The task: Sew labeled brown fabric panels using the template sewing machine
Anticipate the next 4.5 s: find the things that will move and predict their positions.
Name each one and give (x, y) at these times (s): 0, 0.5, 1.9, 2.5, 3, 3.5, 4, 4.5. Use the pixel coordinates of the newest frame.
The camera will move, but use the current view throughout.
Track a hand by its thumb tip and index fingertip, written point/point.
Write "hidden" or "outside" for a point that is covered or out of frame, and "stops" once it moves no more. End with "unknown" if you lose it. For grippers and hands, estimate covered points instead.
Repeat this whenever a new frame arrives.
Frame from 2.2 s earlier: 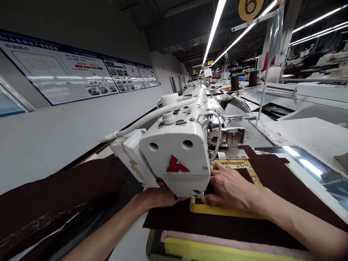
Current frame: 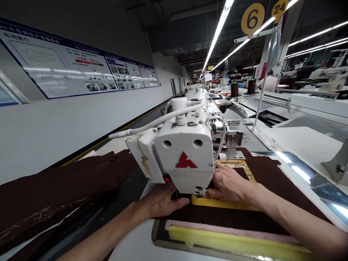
brown fabric panel with white label: (234, 188) (233, 192) (229, 224) (229, 231) stops
left hand: (186, 201)/(192, 185) (186, 201)/(190, 184) (185, 245)/(192, 213) (187, 253)/(194, 221) (200, 236)/(206, 205) (201, 236)/(206, 203) (206, 234)/(208, 222) (210, 245)/(209, 234)
right hand: (202, 194)/(200, 180) (202, 197)/(199, 180) (205, 238)/(201, 206) (207, 251)/(200, 213) (213, 232)/(204, 214) (210, 213)/(205, 206) (205, 217)/(204, 206) (210, 213)/(203, 202)

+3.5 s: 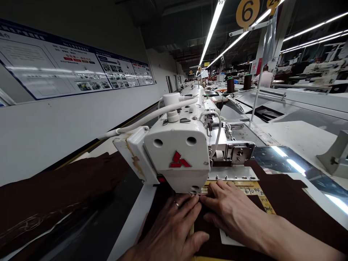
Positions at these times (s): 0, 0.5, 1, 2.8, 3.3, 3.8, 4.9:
brown fabric panel with white label: (228, 228) (228, 228) (228, 229) (225, 220) (226, 219) (226, 219) (233, 227)
left hand: (200, 235)/(204, 202) (204, 234)/(206, 221) (209, 245)/(207, 233) (204, 221)/(203, 199) (226, 226)/(224, 201) (279, 251)/(261, 207) (284, 249)/(272, 210)
right hand: (208, 212)/(203, 205) (203, 216)/(202, 205) (208, 212)/(200, 201) (306, 233)/(285, 221) (262, 205)/(253, 196) (265, 204)/(256, 202) (295, 232)/(299, 245)

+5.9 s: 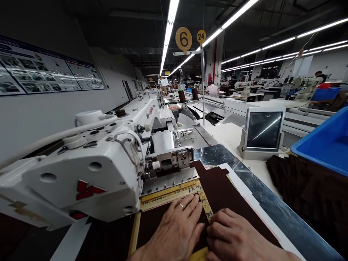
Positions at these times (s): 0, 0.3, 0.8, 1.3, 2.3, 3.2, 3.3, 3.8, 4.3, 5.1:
brown fabric panel with white label: (171, 231) (168, 235) (172, 239) (168, 242) (169, 241) (169, 240) (169, 240) (170, 240) (170, 241) (163, 245)
left hand: (200, 224)/(205, 204) (212, 251)/(210, 209) outside/(173, 229) outside/(147, 240) outside/(140, 224) outside/(148, 235) outside/(151, 240) outside/(164, 248) outside/(163, 249) outside/(160, 245)
right hand: (205, 249)/(211, 250) (209, 225)/(202, 227) (192, 235)/(182, 212) (184, 227)/(179, 212) (151, 226)/(143, 223) (187, 242)/(181, 214) (188, 246)/(180, 215) (188, 248)/(180, 215) (190, 251)/(181, 215) (180, 248)/(174, 218)

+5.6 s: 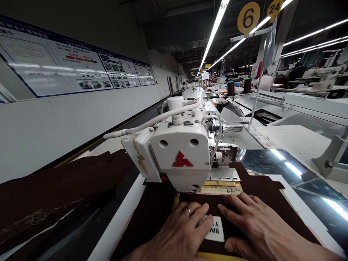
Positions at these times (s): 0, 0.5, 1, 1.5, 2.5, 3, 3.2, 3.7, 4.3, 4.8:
brown fabric panel with white label: (207, 225) (194, 223) (184, 221) (174, 219) (166, 218) (166, 225) (166, 223) (165, 220) (166, 219) (166, 216)
left hand: outside/(214, 222) outside/(211, 217) outside/(207, 213) outside/(202, 212) (187, 227)/(199, 204) (194, 244)/(200, 204) (193, 243)/(201, 203) (187, 239)/(197, 208) (188, 237)/(198, 208) (186, 225)/(198, 208)
right hand: (229, 238)/(216, 207) (217, 240)/(208, 209) (209, 239)/(202, 207) (205, 233)/(202, 214) (196, 248)/(198, 234) (211, 244)/(211, 249) (200, 260)/(199, 257) (196, 252)/(198, 252) (192, 255)/(191, 249) outside/(188, 240)

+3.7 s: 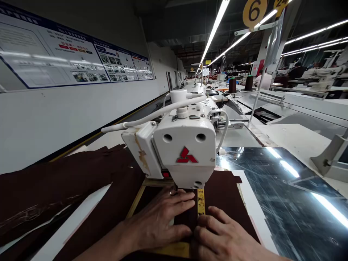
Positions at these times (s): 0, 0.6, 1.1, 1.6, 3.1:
brown fabric panel with white label: (166, 216) (166, 215) (166, 212) (165, 201) (170, 186)
left hand: (187, 235)/(198, 204) (188, 233)/(199, 204) (187, 221)/(199, 204) (180, 232)/(193, 218) (173, 215)/(181, 196)
right hand: (198, 248)/(199, 248) (194, 251)/(193, 244) (191, 259)/(189, 235) (192, 253)/(193, 229) (211, 209)/(212, 214)

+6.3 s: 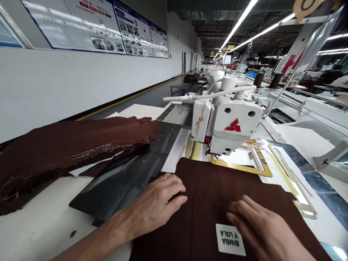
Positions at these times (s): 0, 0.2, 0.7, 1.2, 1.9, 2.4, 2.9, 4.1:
brown fabric panel with white label: (219, 221) (217, 217) (210, 212) (214, 208) (234, 224) (204, 237) outside outside
left hand: (182, 198)/(186, 199) (184, 208)/(191, 196) (177, 214)/(184, 187) (182, 201)/(193, 190) (184, 189)/(181, 170) (164, 182)/(155, 194) outside outside

